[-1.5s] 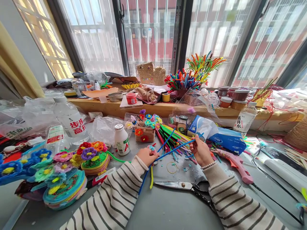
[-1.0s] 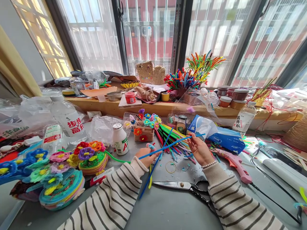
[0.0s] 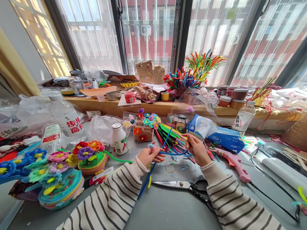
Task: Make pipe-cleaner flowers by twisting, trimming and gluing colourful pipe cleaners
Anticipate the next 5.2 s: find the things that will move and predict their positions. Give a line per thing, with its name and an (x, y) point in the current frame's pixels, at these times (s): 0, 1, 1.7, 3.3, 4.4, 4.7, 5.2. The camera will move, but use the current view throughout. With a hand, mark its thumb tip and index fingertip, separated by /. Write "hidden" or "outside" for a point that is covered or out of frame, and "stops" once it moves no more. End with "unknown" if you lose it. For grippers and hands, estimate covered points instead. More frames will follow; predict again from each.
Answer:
blue pipe cleaner: (177, 154) (169, 153) (166, 152) (166, 156) (175, 145) (179, 148) (179, 150)
left hand: (163, 149)/(164, 151) (164, 152)/(165, 150) (163, 150)/(162, 151) (162, 156)/(162, 157) (165, 156)/(162, 159) (171, 163)/(168, 166) (171, 165)/(169, 165)
right hand: (188, 136)/(183, 136) (172, 152)/(169, 152) (167, 162)/(168, 158) (171, 156)/(173, 162) (188, 135)/(186, 137) (191, 132)/(190, 133) (191, 133)/(189, 134)

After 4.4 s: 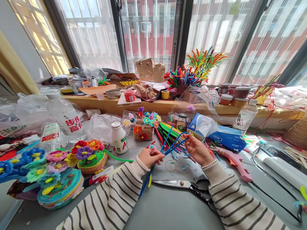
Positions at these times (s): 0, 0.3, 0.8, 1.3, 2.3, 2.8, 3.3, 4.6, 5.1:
blue pipe cleaner: (176, 144) (179, 147) (180, 149) (178, 147) (174, 142) (173, 141) (175, 146) (170, 159) (172, 158)
left hand: (165, 155)/(163, 158) (171, 163)/(168, 166) (172, 165)/(170, 165) (170, 161)/(167, 162) (160, 149)/(159, 148) (161, 148)/(159, 150) (165, 155)/(162, 157) (172, 159)/(174, 164) (171, 158)/(174, 163)
right hand: (189, 134)/(187, 136) (192, 131)/(191, 132) (192, 132)/(190, 133) (191, 133)/(191, 133) (188, 134)/(188, 135) (189, 134)/(190, 136) (191, 133)/(190, 133) (182, 139)/(179, 137) (184, 137)/(181, 137)

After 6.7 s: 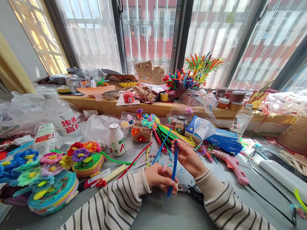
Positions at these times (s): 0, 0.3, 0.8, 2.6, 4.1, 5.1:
blue pipe cleaner: (174, 168) (175, 167) (174, 167) (130, 107) (149, 139) (146, 138)
blue pipe cleaner: (154, 160) (154, 160) (154, 160) (154, 160) (178, 153) (166, 153)
left hand: (174, 185)/(176, 182) (175, 184)/(177, 182) (174, 184)/(176, 184) (134, 136)/(136, 138) (158, 159)/(146, 156) (155, 153)/(144, 157)
right hand: (178, 143)/(176, 140) (180, 142)/(179, 138) (179, 143)/(175, 142) (165, 151)/(155, 157) (185, 138)/(180, 138) (171, 152)/(167, 152)

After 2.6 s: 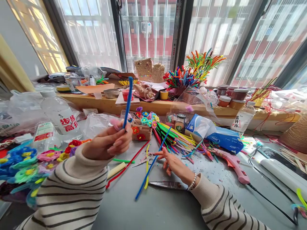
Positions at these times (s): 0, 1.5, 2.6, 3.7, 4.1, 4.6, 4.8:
blue pipe cleaner: (128, 104) (148, 137) (145, 136) (145, 136) (142, 134) stops
blue pipe cleaner: (154, 160) (178, 151) (165, 151) (162, 153) (159, 153) (158, 150) (158, 150)
left hand: (132, 134)/(134, 136) (157, 157)/(145, 154) (154, 152)/(144, 155) (152, 150)/(143, 154) (152, 149)/(141, 152) (148, 147)/(143, 151) (148, 146)/(143, 150)
right hand: (164, 149)/(155, 155) (184, 136)/(180, 136) (171, 150)/(166, 150) (166, 160)/(164, 153) (165, 158)/(164, 157) (169, 152)/(169, 159) (169, 151)/(171, 161)

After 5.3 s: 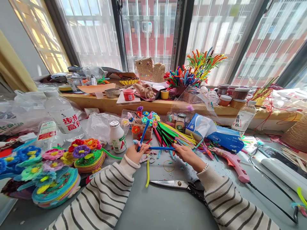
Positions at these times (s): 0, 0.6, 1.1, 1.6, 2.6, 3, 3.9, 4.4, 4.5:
blue pipe cleaner: (143, 135) (143, 134) (140, 133) (140, 133) (142, 135) (147, 139) (163, 151) (164, 151) (160, 152)
blue pipe cleaner: (162, 148) (162, 148) (163, 148) (162, 148) (165, 141) (167, 150) (165, 153) (165, 153) (162, 154)
right hand: (174, 145)/(174, 157) (174, 145)/(178, 154) (178, 141)/(178, 153) (174, 145)/(180, 154) (181, 140)/(182, 149) (183, 139)/(185, 147) (174, 147)/(173, 143) (175, 146)/(173, 143) (175, 145)/(174, 142)

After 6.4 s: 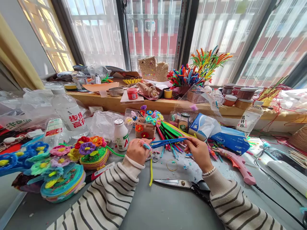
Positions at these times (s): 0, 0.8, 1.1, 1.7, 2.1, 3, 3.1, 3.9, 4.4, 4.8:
blue pipe cleaner: (167, 141) (172, 147) (153, 152) stops
blue pipe cleaner: (168, 143) (171, 144) (165, 139) (180, 150) (174, 145) (171, 150) (172, 148) (176, 151) (176, 157) (161, 137)
left hand: (152, 146)/(153, 142) (154, 151)/(158, 149) (152, 147)/(152, 149) (166, 161)/(163, 161) (164, 160)/(161, 160) (167, 163)/(163, 162) (167, 165)/(166, 164) (165, 164)/(162, 164) (168, 168)/(165, 169) (158, 150)/(155, 153)
right hand: (186, 141)/(182, 139) (186, 143)/(182, 143) (195, 150)/(192, 150) (182, 144)/(175, 143) (173, 144)/(170, 149) (172, 147)/(167, 151) (172, 147)/(168, 151) (203, 138)/(194, 142) (194, 139)/(188, 147) (204, 178)/(203, 178)

